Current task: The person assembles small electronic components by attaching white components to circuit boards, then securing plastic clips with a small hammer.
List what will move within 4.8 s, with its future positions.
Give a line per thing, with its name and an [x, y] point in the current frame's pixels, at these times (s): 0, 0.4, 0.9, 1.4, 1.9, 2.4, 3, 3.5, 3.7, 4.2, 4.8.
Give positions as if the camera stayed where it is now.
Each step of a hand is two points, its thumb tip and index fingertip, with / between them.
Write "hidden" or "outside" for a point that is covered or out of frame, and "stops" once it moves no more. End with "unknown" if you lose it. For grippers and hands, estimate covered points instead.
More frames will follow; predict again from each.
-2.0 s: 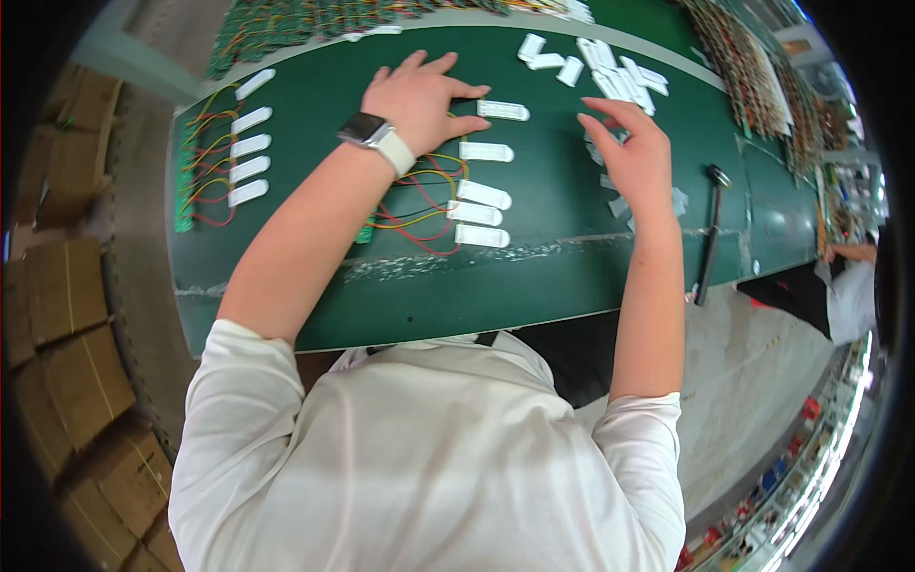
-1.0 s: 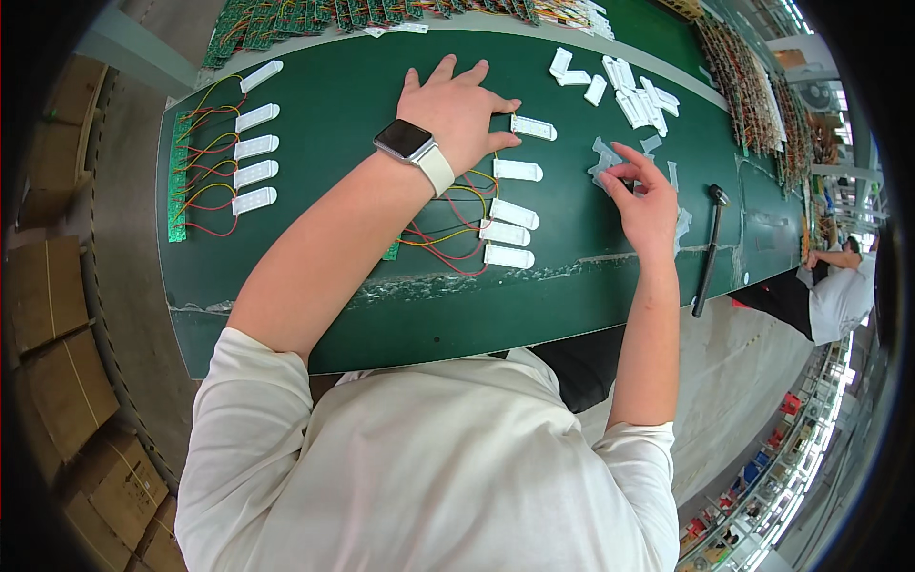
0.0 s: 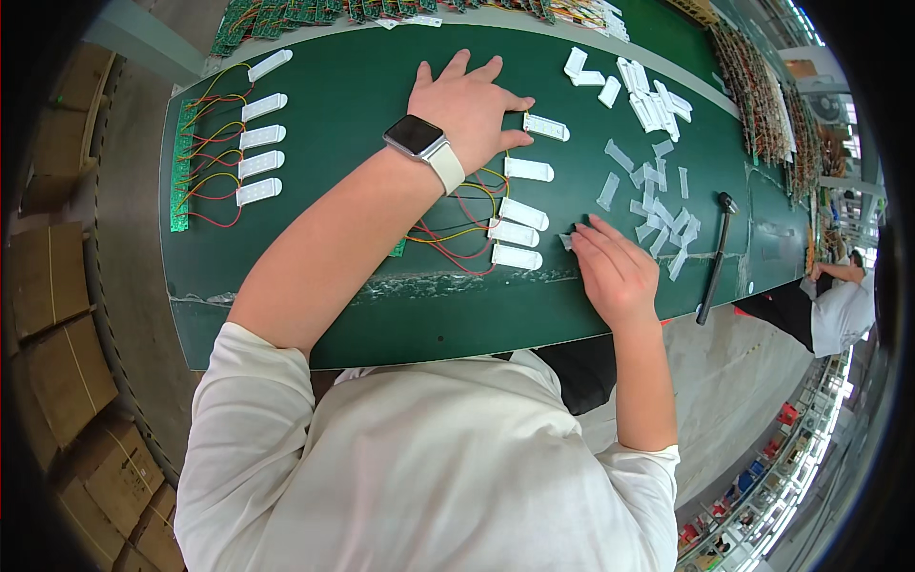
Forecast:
small hammer with black handle: [719, 255] [719, 255] [719, 255] [719, 255] [719, 255] [719, 255] [727, 262] [613, 178] [589, 184] [599, 189] [579, 182]
translucent plastic clip cover: [569, 240] [572, 207] [548, 124] stops
right hand: [582, 245]/[579, 238] [582, 222]/[581, 204] [550, 134]/[551, 108] [542, 134]/[543, 109] [547, 138]/[544, 111] [699, 267]/[725, 267] [722, 277]/[709, 271] [618, 229]/[606, 230] [603, 226]/[601, 225] [613, 234]/[613, 226] [590, 228]/[592, 218]

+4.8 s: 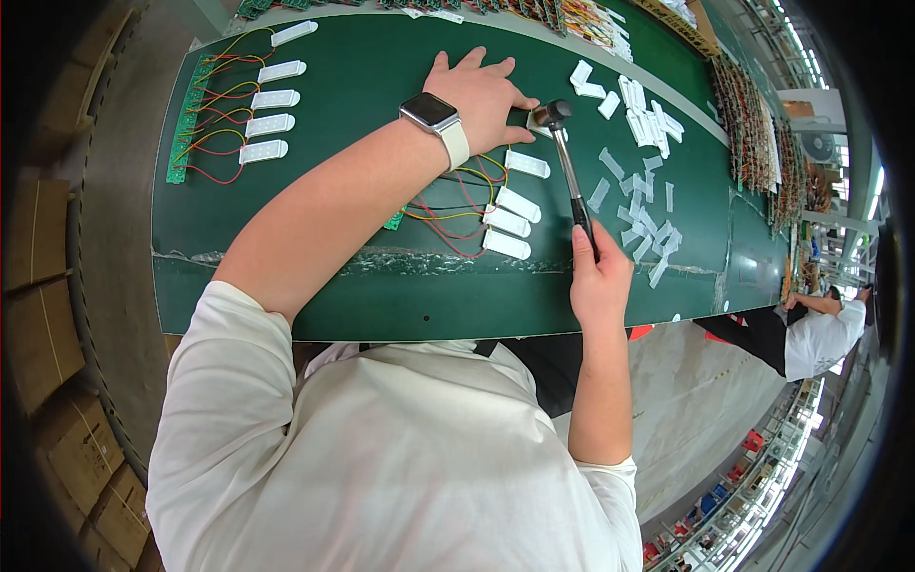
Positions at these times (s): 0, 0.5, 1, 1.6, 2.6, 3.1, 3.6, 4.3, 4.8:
small hammer with black handle: [572, 182] [597, 194] [558, 178] [591, 180] [695, 255] [700, 263] stops
green circuit board with five wired white modules: [393, 220] [393, 220] [393, 220] [393, 220] [393, 220] [393, 220] [430, 144] [187, 110] [185, 112]
translucent plastic clip cover: [540, 124] [540, 124] [540, 124] [540, 124] [540, 124] [540, 124] [540, 124] [296, 29] hidden
right hand: [577, 228]/[579, 220] [604, 240]/[600, 235] [576, 226]/[579, 218] [590, 226]/[590, 219] [682, 282]/[693, 276] [671, 257]/[680, 248] [667, 259]/[674, 248] stops

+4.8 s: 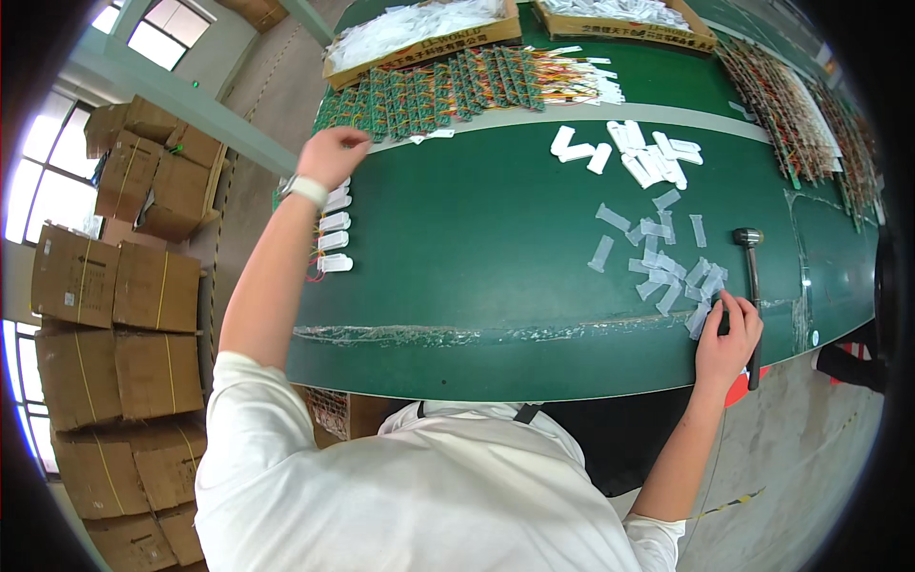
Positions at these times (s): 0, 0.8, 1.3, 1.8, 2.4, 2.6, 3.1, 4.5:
green circuit board with five wired white LED plates: hidden [531, 84] [554, 42] [442, 147] [395, 218] stops
white plastic housing: hidden hidden hidden hidden hidden hidden [607, 167] [527, 271]
left hand: [368, 144]/[363, 139] [530, 82]/[498, 75] [546, 33]/[541, 39] [416, 135]/[433, 128] [396, 218]/[388, 197] [446, 241]/[445, 224] [472, 256]/[466, 254] [480, 270]/[475, 261]
right hand: [720, 305]/[724, 292] [711, 308]/[718, 292] [710, 308]/[718, 291] [715, 304]/[721, 287] [723, 289]/[729, 270] [680, 229]/[675, 208] [611, 186]/[599, 172] [536, 283]/[533, 241]

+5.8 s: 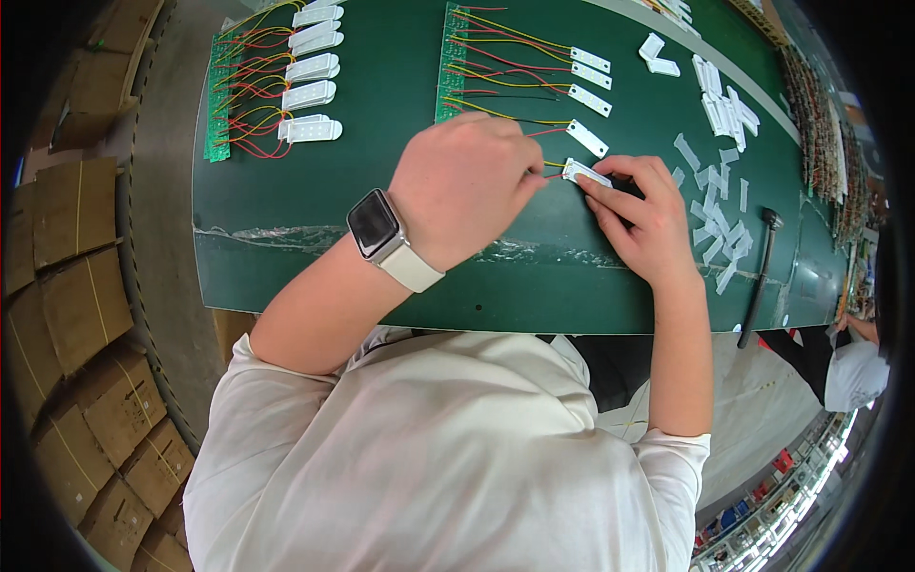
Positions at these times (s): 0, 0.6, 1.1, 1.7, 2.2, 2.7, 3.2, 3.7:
white plastic housing: [586, 176] [575, 186] [565, 190] [563, 187] [564, 181] [563, 180] [577, 187] [577, 187]
left hand: [532, 172]/[523, 163] [538, 192]/[540, 188] [532, 193]/[544, 174] [533, 202]/[558, 163] [539, 202]/[559, 156] stops
right hand: [601, 200]/[583, 179] [587, 210]/[570, 191] [580, 212]/[564, 193] [582, 211]/[567, 193] [583, 208]/[568, 187] [582, 206]/[567, 187] [658, 204]/[651, 178] [674, 187]/[678, 170]

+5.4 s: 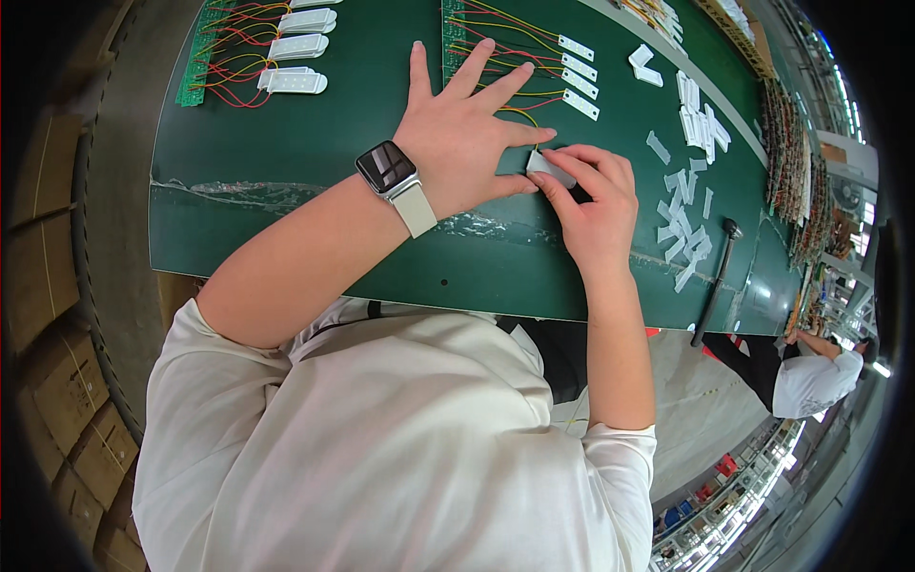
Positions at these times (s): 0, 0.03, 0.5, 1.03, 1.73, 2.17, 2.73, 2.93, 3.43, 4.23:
small hammer with black handle: [718, 280] [718, 280] [718, 280] [718, 280] [690, 286] [579, 247] [717, 299] [755, 298] [721, 281] [721, 281]
left hand: [523, 181]/[541, 132] [523, 180]/[541, 132] [522, 181]/[541, 128] [496, 178]/[533, 124] [517, 178]/[541, 124] [519, 178]/[540, 125] [524, 173]/[545, 114] [527, 173]/[544, 109] [498, 96]/[520, 62] [461, 88]/[490, 62]
right hand: [538, 179]/[548, 156] [537, 179]/[548, 156] [538, 181]/[548, 156] [711, 264]/[738, 260] [671, 318]/[660, 298] [581, 296]/[589, 277] [677, 335]/[686, 308] [722, 329]/[728, 324] [704, 273]/[717, 264] [630, 70]/[646, 46]

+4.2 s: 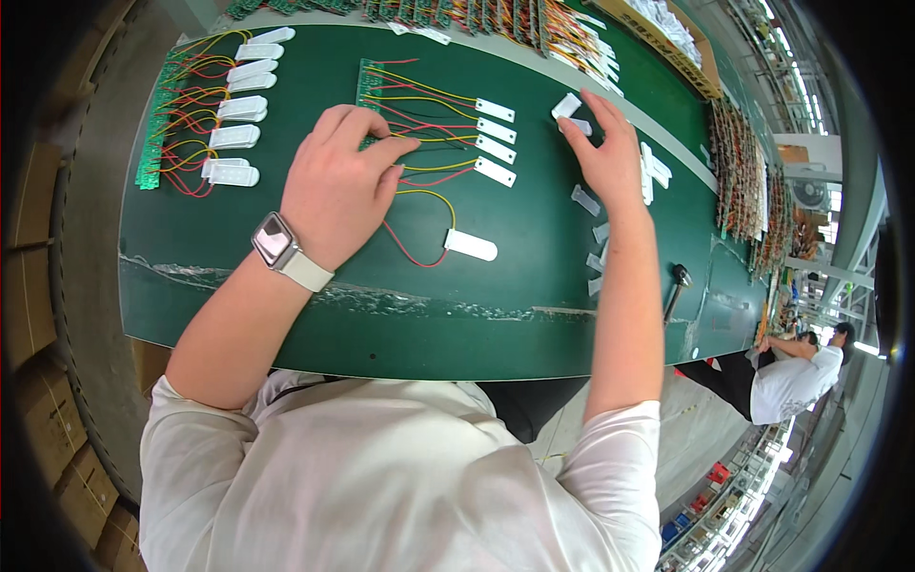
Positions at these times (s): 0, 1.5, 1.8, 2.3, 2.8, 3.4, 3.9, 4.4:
white plastic housing: [578, 126] [578, 126] [578, 126] [505, 207] [476, 188] [465, 180] stops
left hand: [383, 169]/[409, 140] [381, 143]/[391, 107] [434, 195]/[436, 177] [435, 198]/[429, 189] [449, 187]/[429, 185] [443, 179]/[414, 181] [428, 169]/[417, 162] [440, 156]/[434, 149]
right hand: [561, 121]/[578, 92] [487, 177]/[499, 168] [491, 184]/[495, 172] [515, 226]/[511, 182] [488, 208]/[494, 163] [481, 200]/[483, 190] [482, 195]/[482, 189] [493, 199]/[475, 184]

